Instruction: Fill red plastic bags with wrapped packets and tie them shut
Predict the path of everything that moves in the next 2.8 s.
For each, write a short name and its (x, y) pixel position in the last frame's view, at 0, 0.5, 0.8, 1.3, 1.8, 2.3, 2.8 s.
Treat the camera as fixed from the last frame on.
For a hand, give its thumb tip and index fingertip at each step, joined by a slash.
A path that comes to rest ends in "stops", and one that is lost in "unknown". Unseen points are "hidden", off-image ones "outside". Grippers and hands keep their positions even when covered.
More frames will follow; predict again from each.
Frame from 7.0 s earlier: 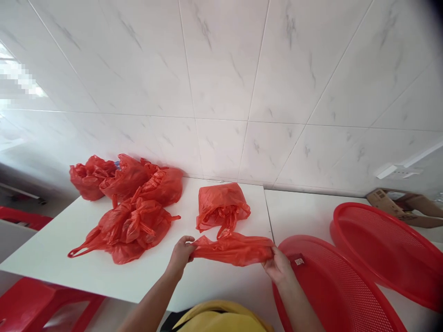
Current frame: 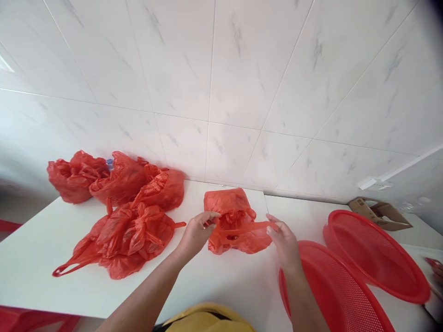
red plastic bag: (240, 237) (234, 265) (235, 266) (231, 267) (233, 264) (231, 265) (219, 285)
left hand: (213, 224)/(220, 218) (232, 235)/(240, 233) (242, 259)/(242, 243) (227, 242)/(229, 243) (226, 245)/(225, 247) (216, 278)/(218, 263) (213, 273)/(218, 272)
right hand: (269, 224)/(270, 228) (235, 237)/(234, 237) (238, 230)/(235, 240) (242, 239)/(231, 246) (237, 238)/(231, 230) (251, 249)/(250, 241) (223, 269)/(221, 268)

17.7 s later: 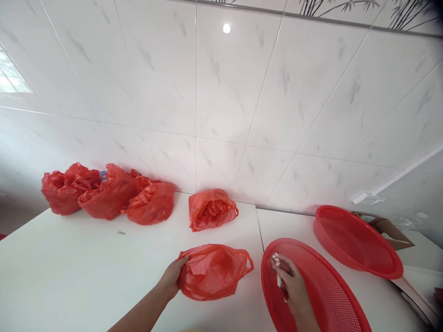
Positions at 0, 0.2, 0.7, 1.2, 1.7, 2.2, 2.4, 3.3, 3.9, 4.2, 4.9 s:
red plastic bag: hidden (211, 271) (209, 265) (211, 261) (211, 265) (207, 277) (205, 293) (205, 302) (208, 299) (212, 300) (207, 291)
bunch of red and white wrapped packets: (280, 274) (231, 274) (206, 254) (208, 255) (202, 265) (205, 275) (197, 292) (199, 310) (194, 292) (201, 298) hidden
right hand: (277, 267)/(277, 259) (231, 266)/(232, 258) (232, 268)/(230, 265) (227, 255)/(231, 240) (243, 256)/(242, 253) (246, 246)/(240, 255) (228, 255)/(224, 246) (207, 265)/(203, 290) (203, 280)/(197, 279) (213, 277)/(208, 272) (234, 274)/(234, 274)

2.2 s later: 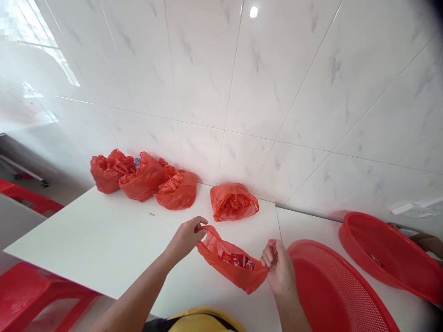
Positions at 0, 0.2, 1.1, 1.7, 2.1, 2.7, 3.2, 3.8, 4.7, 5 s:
red plastic bag: (232, 264) (231, 278) (229, 286) (232, 283) (234, 285) (228, 277) (185, 254) (138, 227) stops
bunch of red and white wrapped packets: (239, 261) (232, 274) (231, 291) (227, 275) (230, 281) hidden hidden hidden hidden hidden
left hand: (205, 231)/(208, 226) (217, 248)/(225, 238) (231, 273)/(233, 281) (223, 258)/(222, 259) (225, 269)/(226, 267) (199, 265)/(200, 263) (165, 231)/(164, 235) (183, 227)/(184, 219) (216, 218)/(223, 209) (226, 214)/(232, 200)
right hand: (277, 240)/(269, 248) (259, 246)/(252, 238) (237, 252)/(233, 274) (233, 265)/(227, 264) (239, 264)/(234, 259) (256, 266)/(256, 266) (256, 293)/(256, 292) (237, 259)/(235, 259) (230, 215)/(231, 204) (232, 220)/(230, 212)

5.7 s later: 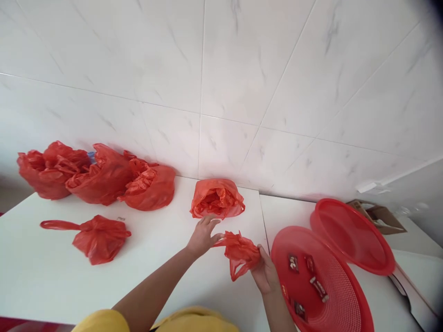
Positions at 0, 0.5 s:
red plastic bag: (240, 253) (235, 265)
left hand: (221, 233)/(221, 222) (195, 236)/(193, 238)
right hand: (260, 247)/(258, 245) (259, 259)/(259, 257)

